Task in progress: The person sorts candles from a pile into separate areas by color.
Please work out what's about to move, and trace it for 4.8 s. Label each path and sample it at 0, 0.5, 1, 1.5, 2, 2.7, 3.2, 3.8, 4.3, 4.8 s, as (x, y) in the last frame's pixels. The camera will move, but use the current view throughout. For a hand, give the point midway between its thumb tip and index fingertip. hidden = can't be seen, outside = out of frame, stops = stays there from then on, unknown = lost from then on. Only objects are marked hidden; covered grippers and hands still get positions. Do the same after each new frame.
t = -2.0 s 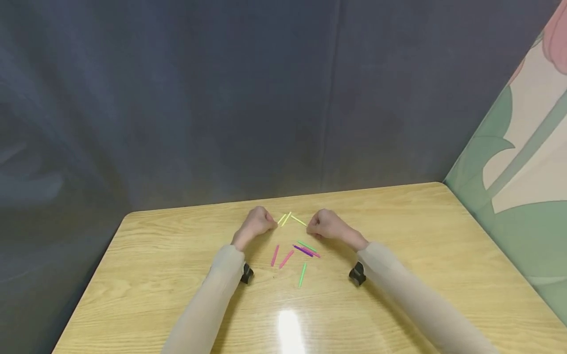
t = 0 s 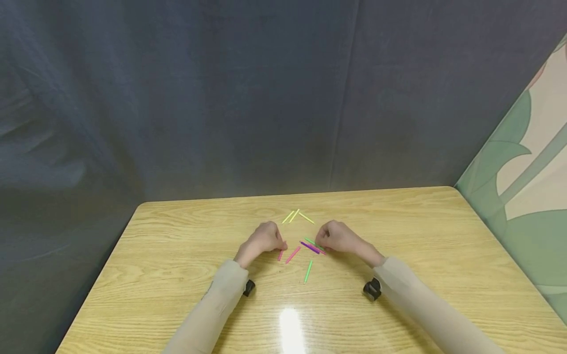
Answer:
pink candle: (282, 253) (281, 250) (280, 249) (280, 250) (280, 249) (281, 248) (277, 245) (270, 240) (263, 236) (256, 236)
pink candle: (317, 251) (317, 251) (315, 250) (315, 249) (315, 249) (317, 247) (318, 246) (318, 246) (318, 244) (311, 239)
left hand: (289, 249) (287, 248) (286, 247) (287, 247) (287, 247) (287, 248) (284, 244) (277, 240) (271, 235) (265, 234)

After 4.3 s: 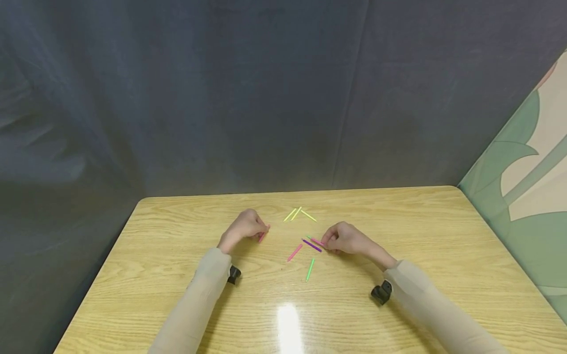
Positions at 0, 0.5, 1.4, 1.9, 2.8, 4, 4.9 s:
pink candle: (319, 243) (312, 238) (310, 237) (308, 235) (295, 231) (272, 229) (268, 229)
right hand: (331, 246) (326, 241) (324, 241) (323, 239) (307, 235) (283, 230) (279, 231)

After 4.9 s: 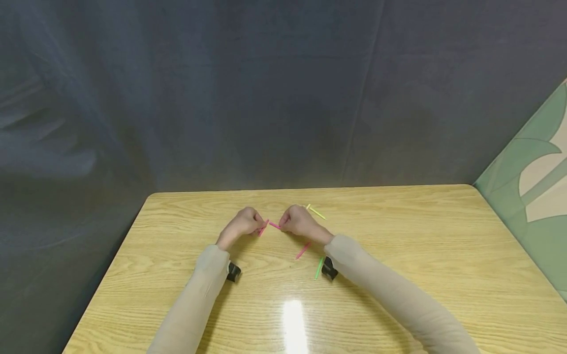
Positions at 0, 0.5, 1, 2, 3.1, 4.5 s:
left hand: (271, 226) (271, 227) (272, 227) (274, 227) (296, 234) (308, 253)
right hand: (287, 228) (287, 229) (287, 229) (294, 226) (322, 227) (331, 239)

